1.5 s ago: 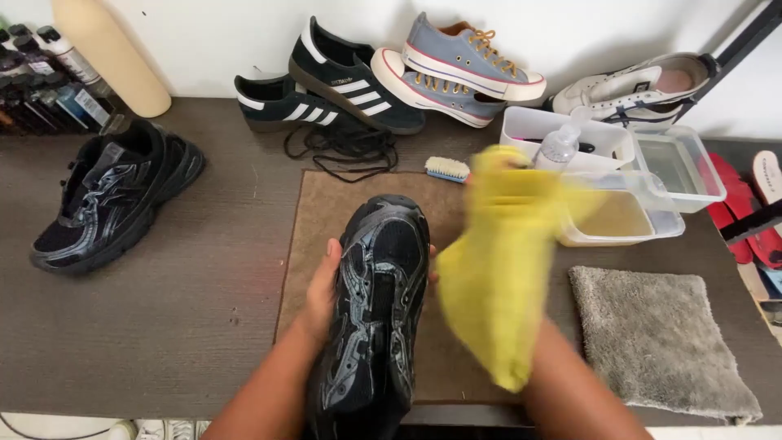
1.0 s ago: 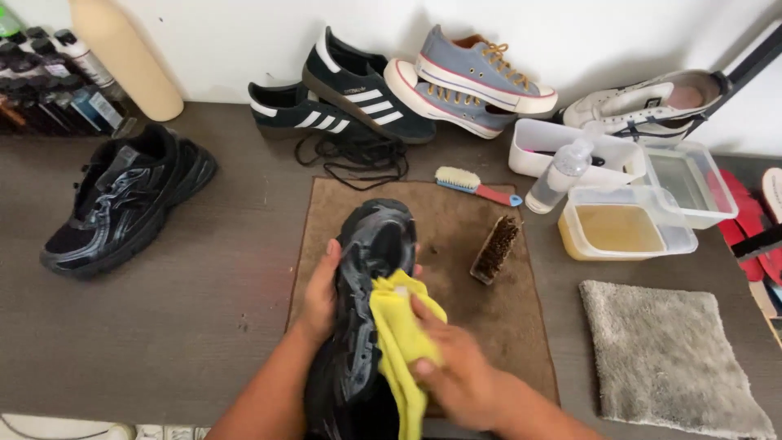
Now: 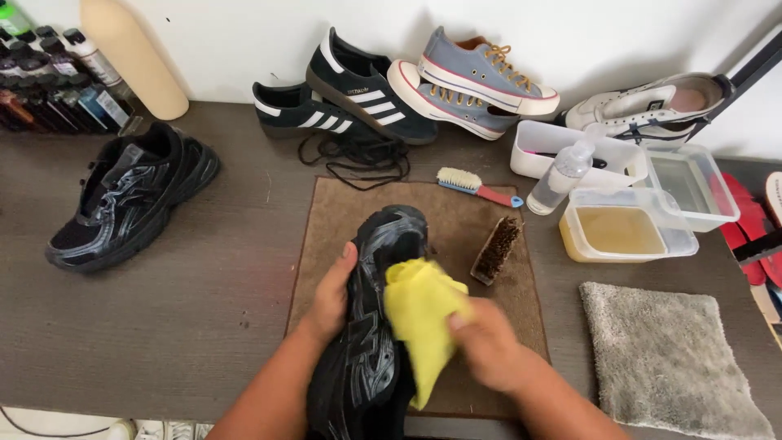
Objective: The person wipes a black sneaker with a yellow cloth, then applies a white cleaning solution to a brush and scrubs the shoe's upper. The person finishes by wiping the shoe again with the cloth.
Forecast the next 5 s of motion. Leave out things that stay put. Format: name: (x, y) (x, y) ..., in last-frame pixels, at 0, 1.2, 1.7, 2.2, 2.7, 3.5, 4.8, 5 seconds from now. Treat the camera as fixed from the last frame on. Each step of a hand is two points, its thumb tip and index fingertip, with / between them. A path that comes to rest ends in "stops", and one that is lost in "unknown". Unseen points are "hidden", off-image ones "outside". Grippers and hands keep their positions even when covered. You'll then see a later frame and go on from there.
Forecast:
black New Balance sneaker: (367, 328) (382, 366) (380, 329) (378, 292) (386, 287) (401, 278) (425, 313) (396, 301)
yellow cloth: (424, 318) (400, 270) (492, 285) outside (669, 322) (687, 328) stops
left hand: (352, 252)/(374, 235) (376, 260)/(401, 237) (351, 275)/(391, 265) (306, 294)/(344, 273) unknown
right hand: (454, 320)/(451, 339) (412, 286)/(431, 198) (510, 261)/(516, 223) (781, 324)/outside (672, 382)/(684, 318) (478, 368)/(476, 313) (505, 252)/(507, 226) (522, 230)/(534, 227)

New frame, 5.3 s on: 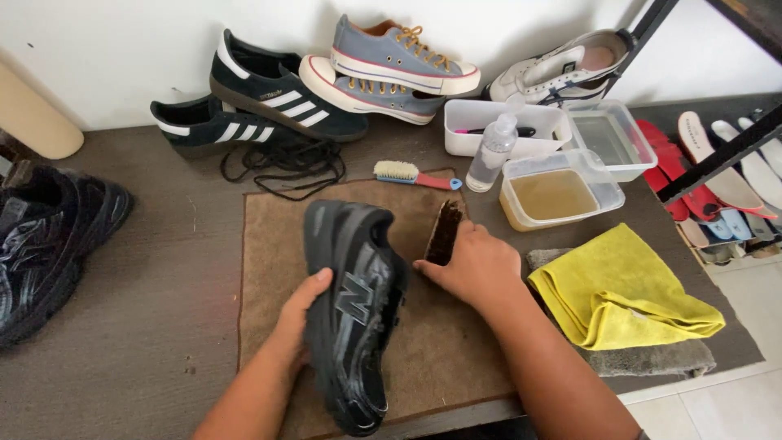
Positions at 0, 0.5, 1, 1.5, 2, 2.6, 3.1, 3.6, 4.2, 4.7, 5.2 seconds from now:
black New Balance sneaker: (352, 312) (353, 309) (354, 289) (324, 288) (309, 288) (327, 284) (322, 289) (324, 287) (334, 288) (323, 296) (334, 290)
wooden brush with dark bristles: (444, 232) (470, 220) (606, 170) (571, 155) (541, 192) (565, 154) (630, 140) (604, 156) (597, 157) (587, 167) (612, 163)
left hand: (322, 272)/(352, 279) (330, 271)/(352, 279) (333, 250)/(350, 257) unknown
right hand: (412, 264)/(465, 240) (490, 220)/(493, 212) (663, 156)/(634, 153) (593, 166)/(595, 127) (572, 196)/(549, 178) (606, 172)/(571, 149) (629, 153)/(699, 108) (593, 173)/(637, 134) (619, 161)/(592, 178) (588, 179)/(631, 143) (600, 177)/(647, 146)

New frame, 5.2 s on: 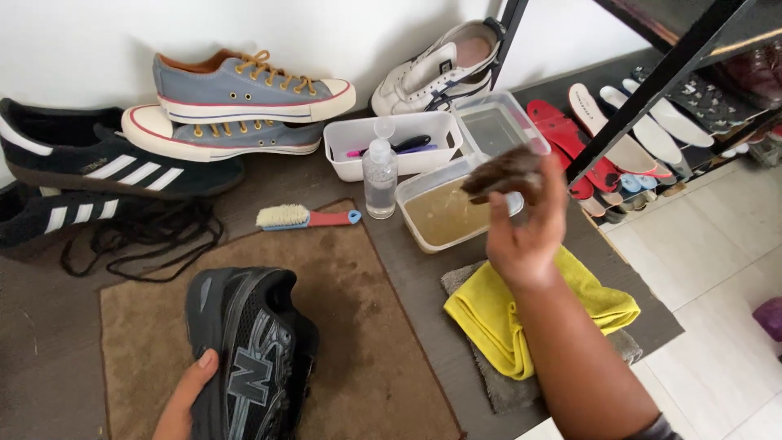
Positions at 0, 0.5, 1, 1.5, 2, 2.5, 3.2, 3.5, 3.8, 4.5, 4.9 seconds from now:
wooden brush with dark bristles: (501, 175) (509, 151) (487, 166) (513, 154) (569, 132) (507, 160) (551, 156) (490, 167) (568, 141) (523, 154) (562, 149)
left hand: (209, 373)/(204, 351) (211, 339)/(230, 348) unknown
right hand: (490, 195)/(524, 159) (527, 159)/(588, 132) (515, 174)/(574, 143) (522, 171)/(581, 132) (526, 174)/(577, 135) (512, 179)/(566, 131) (500, 185)/(528, 134) (515, 181)/(558, 139) (537, 172)/(602, 135) (549, 171)/(624, 138) (540, 170)/(603, 137)

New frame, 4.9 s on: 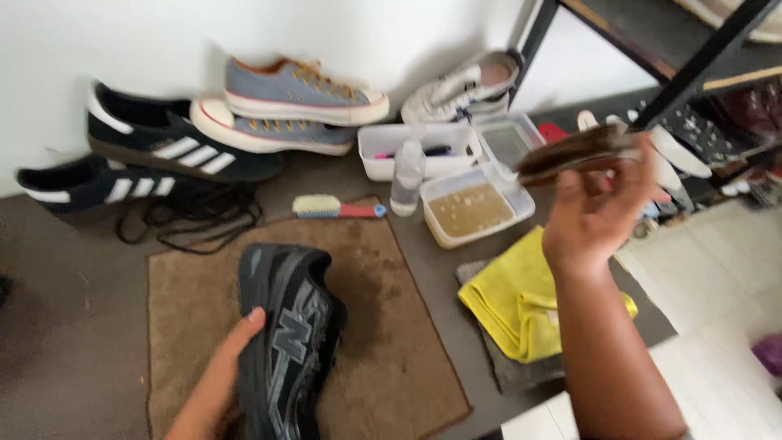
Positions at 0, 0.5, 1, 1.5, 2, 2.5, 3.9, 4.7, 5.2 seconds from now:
black New Balance sneaker: (290, 339) (292, 344) (275, 363) stops
wooden brush with dark bristles: (574, 154) (533, 177) (392, 252) (383, 280) (377, 287) stops
clear plastic bottle: (407, 177) (407, 177) (407, 177) (407, 177) (407, 177) (405, 178) (417, 221) (416, 210) (412, 205)
left hand: (262, 312)/(292, 323) (260, 313)/(287, 315) (246, 310)/(264, 310) (249, 306)/(267, 309) (242, 317)/(270, 319) (245, 317)/(270, 319) (251, 315)/(271, 316) (250, 312)/(270, 315) (251, 313)/(264, 313)
right hand: (554, 173)/(610, 145) (542, 191)/(586, 164) (399, 269)/(429, 235) (391, 312)/(400, 284) (407, 213)/(435, 207) (391, 190)/(412, 164) (402, 235)/(387, 224) (407, 223)/(387, 214) (406, 216)/(385, 209)

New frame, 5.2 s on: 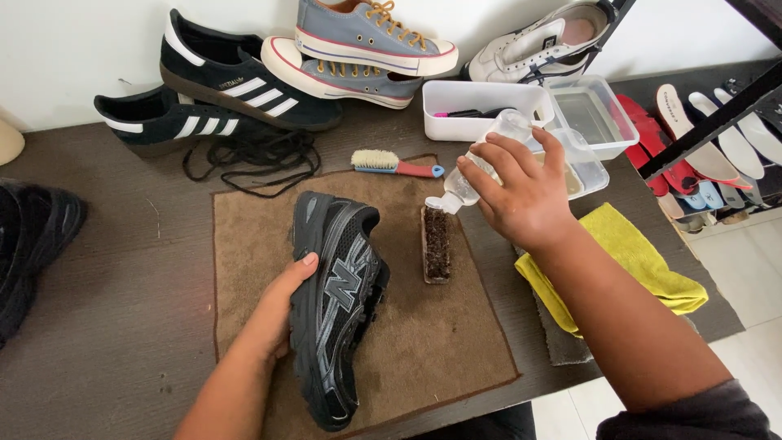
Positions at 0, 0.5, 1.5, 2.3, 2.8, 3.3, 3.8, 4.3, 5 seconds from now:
wooden brush with dark bristles: (436, 244) (436, 244) (436, 244) (436, 244) (436, 244) (432, 251) (429, 240) (369, 239) (370, 285)
clear plastic bottle: (485, 163) (484, 161) (471, 134) stops
left hand: (317, 253)/(321, 257) (319, 250)/(321, 256) (311, 254)/(331, 261) (313, 255)/(331, 262) (314, 257)/(332, 263) (313, 254)/(331, 260) (310, 255)/(329, 261) (329, 260)/(324, 261) (337, 272)/(329, 268)
right hand: (480, 172)/(461, 162) (479, 171)/(459, 163) (464, 148)/(479, 114) (480, 111)/(501, 66) (491, 133)/(494, 103) (454, 235)/(427, 215) (444, 261)/(438, 234) (386, 257)/(356, 235) (367, 350)/(367, 264)

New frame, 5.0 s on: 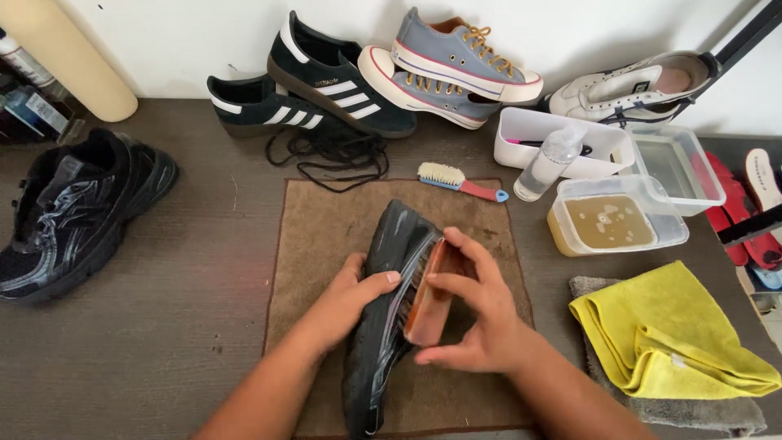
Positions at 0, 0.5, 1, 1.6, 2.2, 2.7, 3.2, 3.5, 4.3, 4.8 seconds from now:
wooden brush with dark bristles: (433, 292) (447, 263) (427, 308) (435, 297) (445, 283) (470, 242) (442, 291) (442, 287) (446, 246) (433, 305)
left hand: (399, 273)/(384, 268) (396, 273)/(392, 265) (393, 269)/(394, 267) (399, 269)/(394, 264) (396, 267)/(383, 259) (410, 265)/(393, 268) (410, 267)/(393, 267) (402, 267)/(395, 268) (406, 265)/(390, 267) (396, 262)/(376, 251)
right hand: (418, 355)/(433, 271) (422, 345)/(446, 241) (424, 354)/(437, 262) (431, 330)/(462, 240) (438, 304)/(476, 230) (434, 294)/(463, 223) (430, 345)/(428, 256) (431, 337)/(431, 250) (427, 285)/(457, 209) (422, 363)/(416, 295)

